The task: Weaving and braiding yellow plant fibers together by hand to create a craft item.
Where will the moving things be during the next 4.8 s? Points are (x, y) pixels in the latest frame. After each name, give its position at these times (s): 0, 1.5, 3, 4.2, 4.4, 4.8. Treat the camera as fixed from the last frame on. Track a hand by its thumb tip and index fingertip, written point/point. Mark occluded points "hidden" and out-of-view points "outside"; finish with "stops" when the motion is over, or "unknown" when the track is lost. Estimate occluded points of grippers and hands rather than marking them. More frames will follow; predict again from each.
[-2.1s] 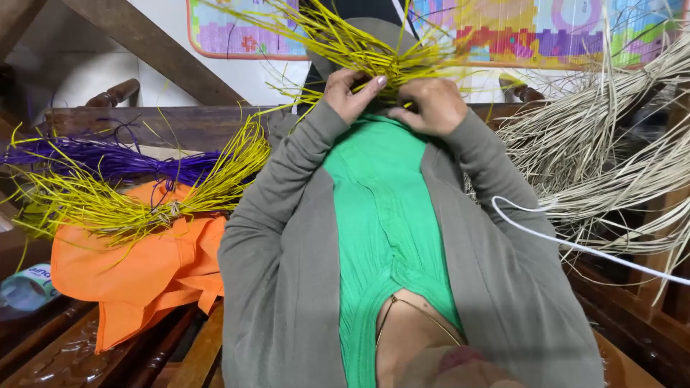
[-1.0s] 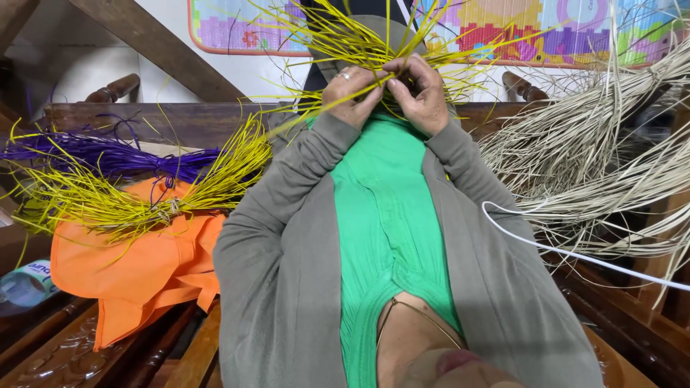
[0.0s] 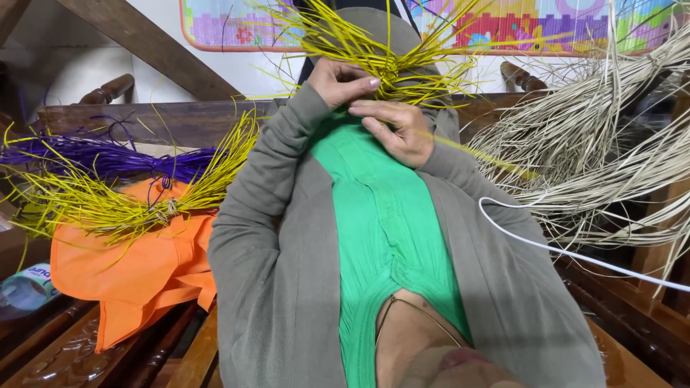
right hand: (365, 122)/(353, 112) (388, 90)/(397, 92) (394, 86)/(402, 87) (388, 77)/(393, 72) (388, 75)/(387, 69) (394, 93)/(391, 87)

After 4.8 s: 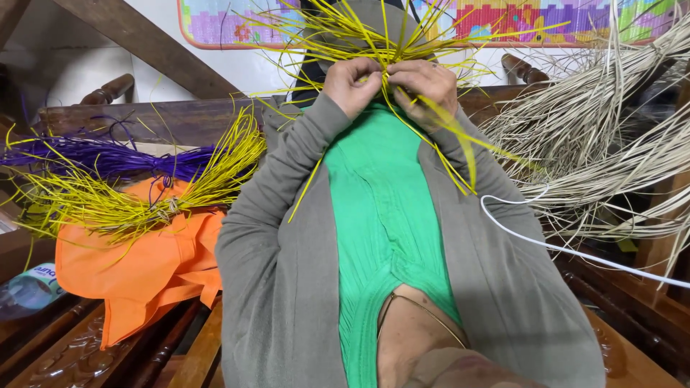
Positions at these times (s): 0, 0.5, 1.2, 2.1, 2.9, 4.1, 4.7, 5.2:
yellow fiber weaving piece: (384, 60) (386, 59) (384, 54) (386, 58) (396, 59) (399, 59) (390, 57) (393, 55)
left hand: (378, 76)/(379, 81) (380, 73)/(384, 75) (384, 75)/(379, 74) (385, 72)/(382, 77) (388, 73)/(388, 75) (392, 68)/(383, 84) (375, 68)/(373, 72) (388, 71)/(384, 78)
right hand: (392, 87)/(388, 81) (392, 87)/(386, 79) (387, 67)/(388, 51) (393, 52)/(394, 42) (400, 65)/(404, 68) (399, 94)/(413, 79) (387, 78)/(395, 78) (391, 78)/(394, 75)

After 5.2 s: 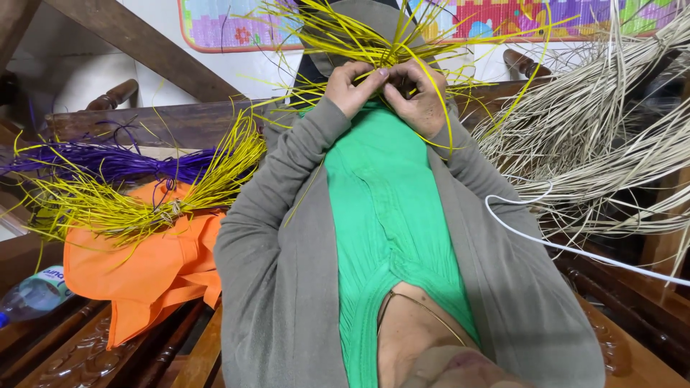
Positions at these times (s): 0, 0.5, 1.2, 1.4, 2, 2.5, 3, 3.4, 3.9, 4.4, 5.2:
yellow fiber weaving piece: (388, 57) (382, 55) (381, 54) (382, 56) (385, 70) (381, 71) (379, 70) (369, 66) (369, 64) (372, 63) (379, 64)
left hand: (384, 73)/(380, 79) (383, 68)/(377, 61) (376, 66)/(380, 58) (377, 62)/(378, 59) (378, 65)/(348, 78) (373, 79)/(369, 82) (355, 79)/(365, 77) (361, 75)/(356, 88) (366, 77)/(372, 75) (369, 71)/(372, 77) (373, 74)/(370, 80)
right hand: (386, 80)/(388, 77) (389, 77)/(387, 63) (388, 63)/(384, 58) (387, 61)/(393, 62) (340, 131)/(339, 125) (396, 124)/(379, 111) (391, 78)/(396, 71) (373, 77)/(368, 70) (374, 67)/(373, 68) (378, 85)/(375, 81) (379, 85)/(378, 80)

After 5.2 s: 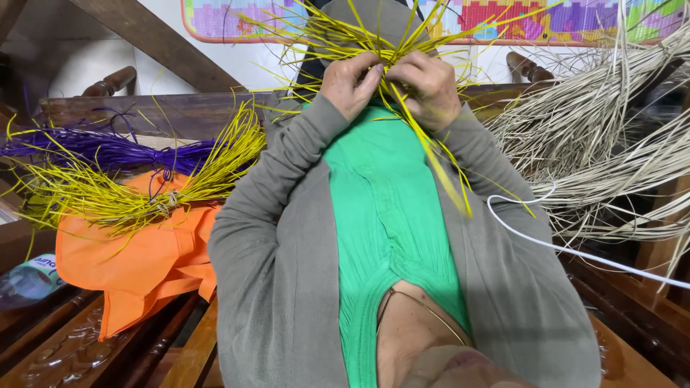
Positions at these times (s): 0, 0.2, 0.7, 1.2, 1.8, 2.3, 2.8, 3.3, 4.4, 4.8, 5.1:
left hand: (380, 69)/(376, 75) (384, 67)/(379, 77) (380, 70)/(375, 74) (386, 73)/(386, 75) (391, 65)/(375, 66) (385, 67)/(389, 64) (385, 63)/(369, 76) (361, 77)/(370, 75) (372, 69)/(379, 76) (377, 76)/(370, 83) (380, 67)/(368, 74)
right hand: (386, 80)/(385, 75) (390, 82)/(386, 76) (392, 46)/(384, 44) (391, 60)/(403, 68) (395, 74)/(392, 69) (393, 71)/(399, 67) (347, 148)/(352, 127) (436, 77)/(425, 60) (381, 78)/(379, 75) (381, 64)/(376, 54) (390, 61)/(385, 53)

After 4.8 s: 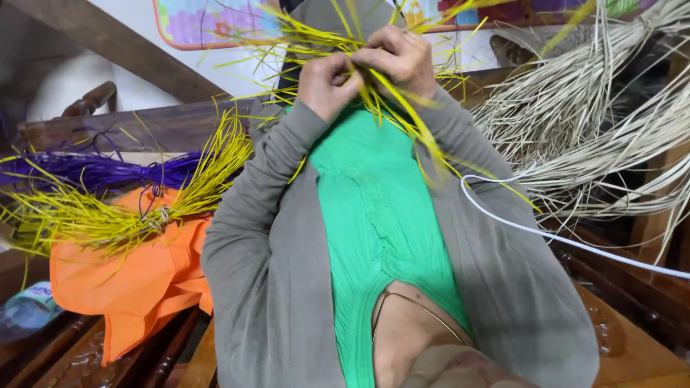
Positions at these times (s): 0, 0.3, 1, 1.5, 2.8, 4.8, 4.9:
left hand: (356, 75)/(349, 82) (358, 65)/(347, 74) (361, 67)/(358, 75) (363, 66)/(360, 62) (341, 60)/(343, 70) outside (279, 12)/(283, 10)
right hand: (357, 64)/(351, 54) (366, 60)/(361, 52) (383, 79)/(373, 71) (378, 58)/(374, 53) (375, 101)/(390, 95) (421, 58)/(409, 69) (404, 59)/(394, 67)

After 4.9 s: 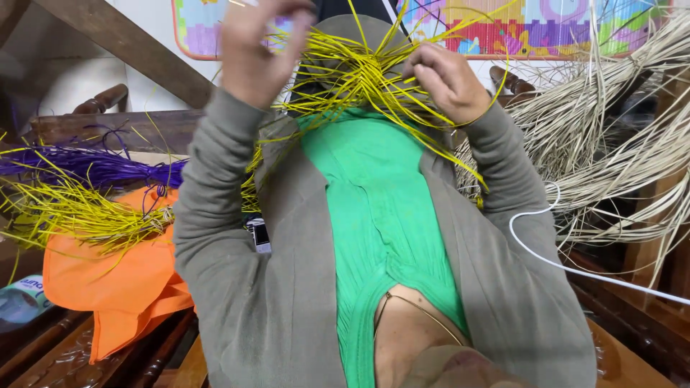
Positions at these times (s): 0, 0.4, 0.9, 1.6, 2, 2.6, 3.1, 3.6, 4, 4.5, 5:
yellow fiber weaving piece: (369, 71) (382, 66) (386, 64) (373, 70) (373, 70) (373, 70) (373, 70) (373, 70) (373, 70) (373, 70) (363, 69)
left hand: (307, 13)/(311, 11) (395, 88)/(388, 85) (408, 101)/(403, 106) outside/(230, 9) (363, 13)/(372, 17) (422, 54)/(423, 58) (414, 60)/(414, 63) (382, 60)/(385, 61) (353, 63)/(355, 63) (285, 79)/(285, 77) (295, 51)/(296, 31)
right hand: (418, 66)/(408, 74) (403, 63)/(395, 62) (411, 76)/(406, 70) (471, 55)/(468, 60) (577, 19)/(563, 23) (589, 19)/(573, 18) (603, 21)/(584, 19) (628, 35)/(613, 47) (557, 11)/(565, 4) outside (380, 63)/(383, 63)

